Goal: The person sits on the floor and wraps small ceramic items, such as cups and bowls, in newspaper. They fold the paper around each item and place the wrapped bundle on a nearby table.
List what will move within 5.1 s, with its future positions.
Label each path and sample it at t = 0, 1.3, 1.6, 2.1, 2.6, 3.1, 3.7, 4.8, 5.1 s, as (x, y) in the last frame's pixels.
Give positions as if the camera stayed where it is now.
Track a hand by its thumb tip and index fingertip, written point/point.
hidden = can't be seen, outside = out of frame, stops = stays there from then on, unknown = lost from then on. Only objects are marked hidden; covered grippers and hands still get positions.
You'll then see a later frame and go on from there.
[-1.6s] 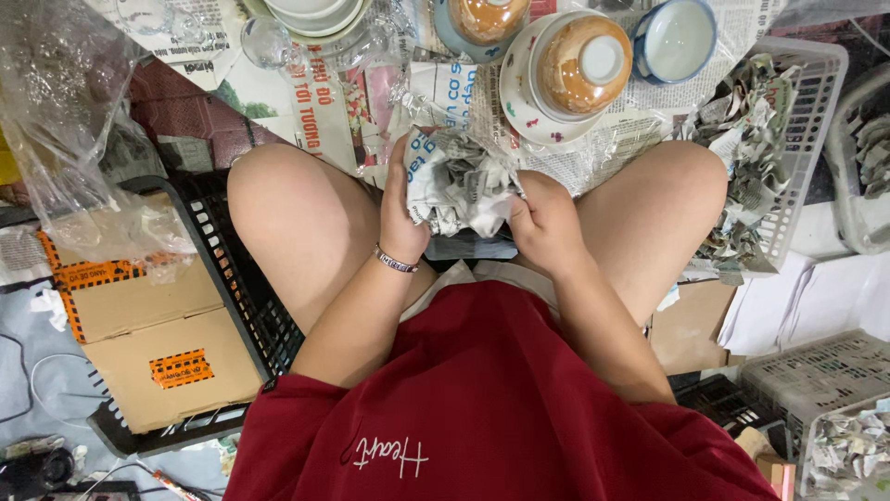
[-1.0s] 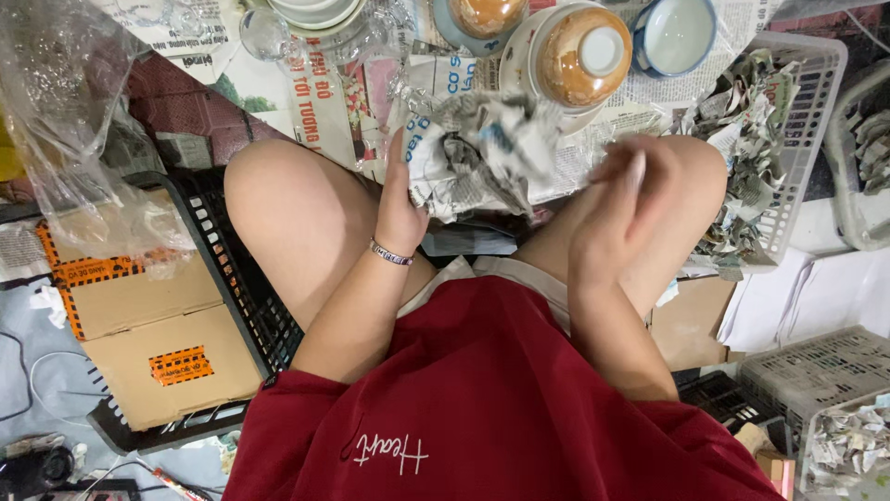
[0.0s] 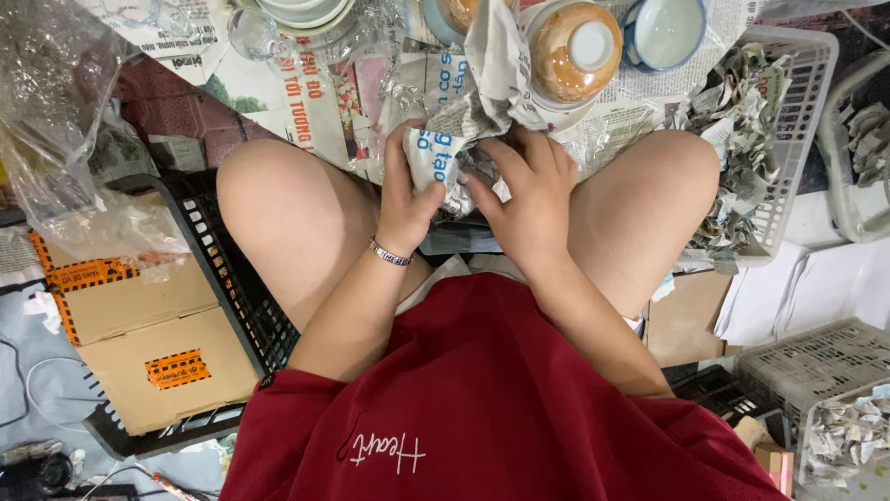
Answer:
newspaper sheet with blue lettering: (459, 139) (447, 176) (458, 169) (474, 162) (500, 169) (422, 185) (420, 183) (449, 262) (446, 270)
white and blue ceramic cup: hidden hidden hidden hidden hidden (723, 41) (674, 27) (671, 72) (671, 72)
left hand: (442, 185)/(420, 123) (379, 142)/(436, 145) (397, 145)/(429, 143) (429, 162)/(431, 168) (442, 196)/(440, 180) (408, 178)/(427, 171) (408, 169)/(434, 162) (401, 232)/(432, 220) (400, 228)/(433, 213)
right hand: (470, 183)/(486, 148) (512, 187)/(502, 201) (482, 191)/(493, 182) (501, 189)/(545, 133) (541, 193)/(609, 126) (710, 69)/(733, 36) (691, 30)/(718, 5) (473, 215)/(453, 193) (535, 204)/(512, 167)

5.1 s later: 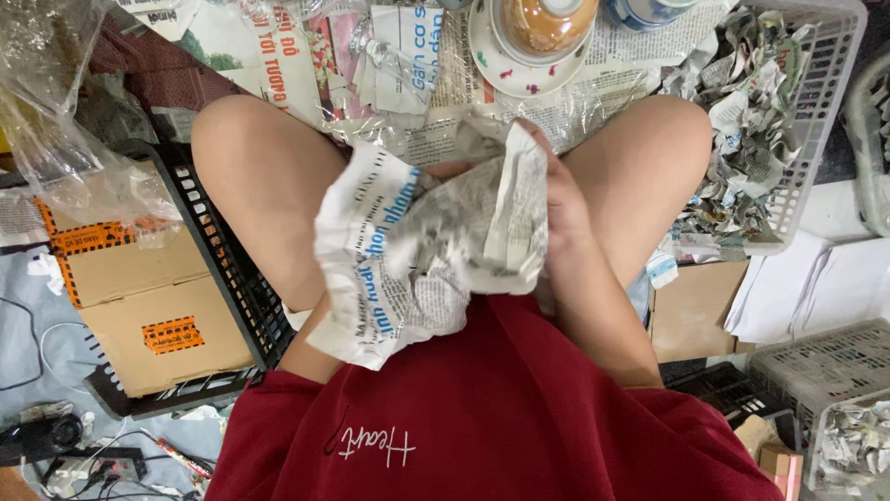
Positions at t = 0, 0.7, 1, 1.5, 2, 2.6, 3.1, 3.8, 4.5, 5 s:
newspaper sheet with blue lettering: (431, 239) (421, 221) (426, 193) (414, 174) (394, 209) (452, 160) (462, 168) (427, 173) (459, 154) (460, 192)
left hand: (386, 194)/(422, 182) (399, 159)/(435, 133) (408, 164)/(440, 135) (399, 177)/(431, 151) (394, 183)/(409, 144) (506, 185)/(477, 117) (522, 201)/(506, 148) (515, 188)/(472, 122) (473, 187)/(470, 137) (478, 199)/(487, 168)
right hand: (524, 171)/(502, 133) (518, 186)/(495, 166) (495, 176)/(488, 142) (452, 238)/(439, 209) (464, 328)/(422, 281) (492, 190)/(469, 171) (500, 202)/(482, 170) (506, 198)/(478, 177) (566, 163)/(520, 143) (543, 181)/(491, 155)

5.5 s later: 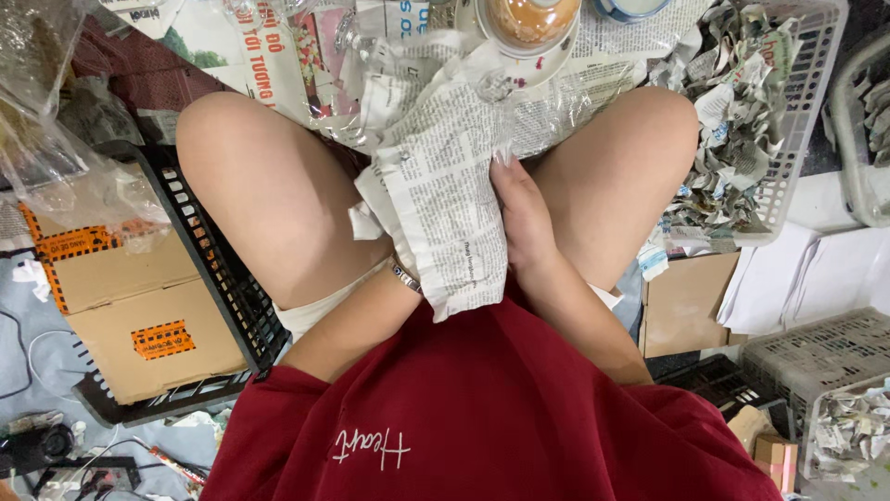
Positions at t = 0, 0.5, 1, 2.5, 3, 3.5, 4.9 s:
newspaper sheet with blue lettering: (438, 188) (455, 176) (445, 190) (463, 209) (420, 179) (471, 175) (451, 203)
left hand: (448, 176)/(484, 160) (408, 176)/(427, 160) (399, 163)/(397, 132) (401, 177)/(425, 159) (391, 188)/(410, 145) (408, 164)/(377, 103) (422, 186)/(435, 168)
right hand: (497, 161)/(473, 142) (519, 149)/(505, 141) (493, 195)/(488, 162) (530, 201)/(522, 207) (548, 208)/(568, 107) (487, 201)/(479, 182) (492, 210)/(467, 199)

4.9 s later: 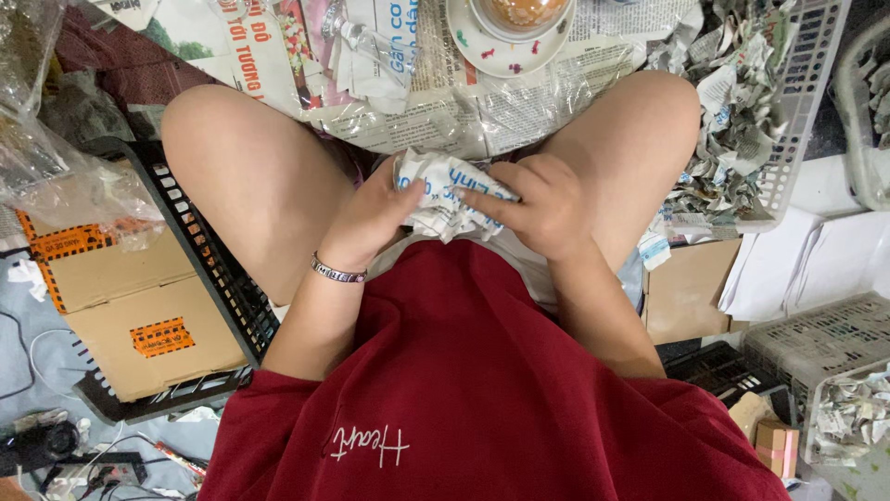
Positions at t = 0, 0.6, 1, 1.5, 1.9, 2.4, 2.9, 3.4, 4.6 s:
newspaper sheet with blue lettering: (448, 195) (446, 194) (457, 202) (450, 117) (311, 127) (381, 71) (414, 69) (417, 46) (408, 34)
small clear glass vase: (369, 45) (369, 45) (369, 45) (369, 45) (369, 45) (419, 73) (463, 97) (407, 88) (400, 71)
left hand: (418, 178)/(430, 159) (438, 189)/(422, 151) (444, 206)/(450, 168) (373, 161)/(362, 123) (305, 135)/(302, 112) (359, 73)/(362, 57) (401, 86)/(387, 62) (405, 95)/(381, 39) (412, 116)/(382, 61)
right hand: (490, 202)/(464, 191) (463, 208)/(458, 158) (470, 200)/(456, 184) (483, 161)/(484, 156) (391, 179)/(379, 140) (438, 125)/(444, 89) (484, 136)/(490, 100) (433, 131)/(442, 92) (425, 116)/(434, 74)

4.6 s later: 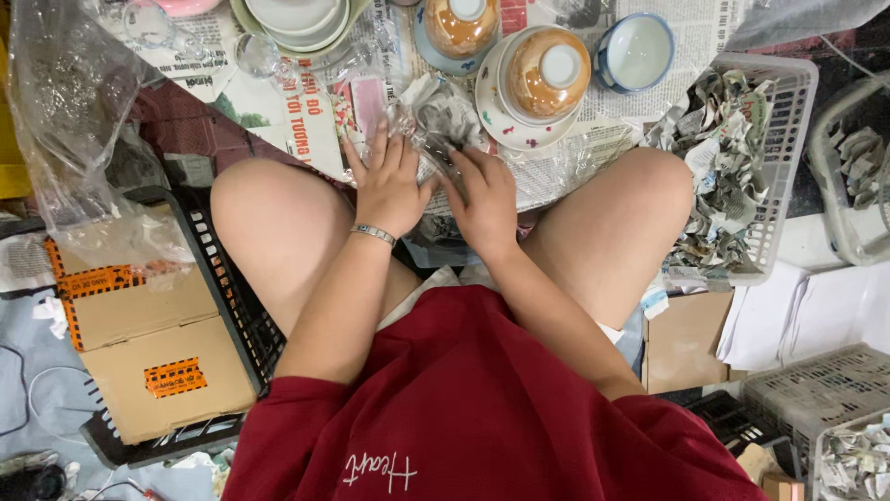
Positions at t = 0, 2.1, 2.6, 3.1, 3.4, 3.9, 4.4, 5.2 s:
newspaper sheet with blue lettering: (435, 118) (413, 131) stops
newspaper sheet with green picture: hidden outside (420, 198) (414, 211) (424, 218) (416, 224) (432, 223) (470, 260)
left hand: (434, 182)/(411, 137) (398, 127)/(391, 90) (410, 209)/(414, 155) (353, 182)/(388, 151) (351, 197)/(380, 162) (398, 227)/(396, 172) (416, 234)/(417, 168) (409, 203)/(451, 178)
right hand: (449, 184)/(458, 151) outside (443, 255)/(430, 227) (436, 280)/(469, 225) (469, 252)/(486, 219) (454, 259)/(459, 225) (451, 239)/(460, 227) (533, 230)/(529, 186)

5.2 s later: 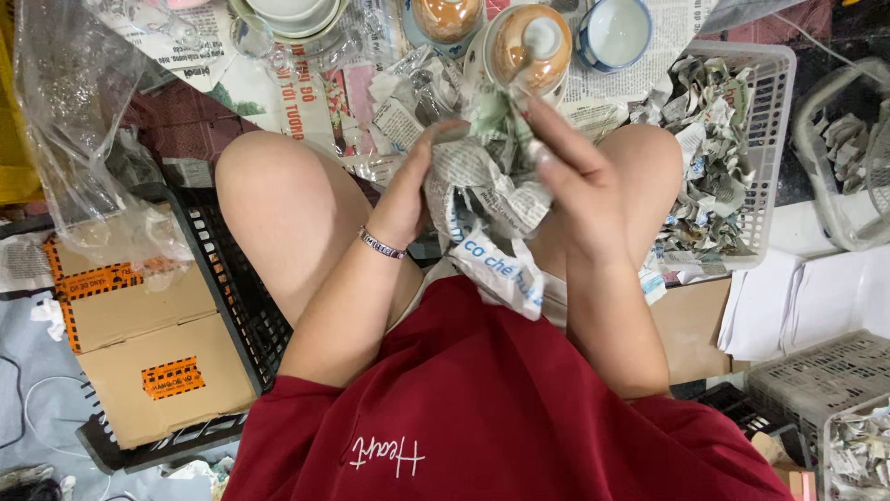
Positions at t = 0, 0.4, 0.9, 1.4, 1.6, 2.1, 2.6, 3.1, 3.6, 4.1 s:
newspaper sheet with green picture: (484, 202) (481, 172) (418, 154) (434, 148) (411, 147) (399, 145) (409, 166) (423, 197) (408, 201) (402, 197)
white cup with blue rim and flower pattern: hidden hidden (439, 165) (490, 160) (598, 108) (658, 34) (619, 40) stops
left hand: (423, 143)/(462, 125) (407, 122)/(450, 112) (401, 113)/(435, 105) (400, 122)/(421, 116) (366, 129)/(390, 128) (358, 148)/(376, 141) (355, 151)/(381, 136) (396, 172)/(414, 164) (387, 163)/(406, 152) (385, 138)/(403, 125)
right hand: (546, 164)/(541, 123) (507, 183)/(542, 108) (474, 220)/(500, 198) (487, 218)/(500, 184) (597, 171)/(596, 146) (622, 70)/(643, 59) (596, 112)/(626, 72) (448, 178)/(461, 124) (489, 167)/(499, 169) (496, 207)/(496, 213)

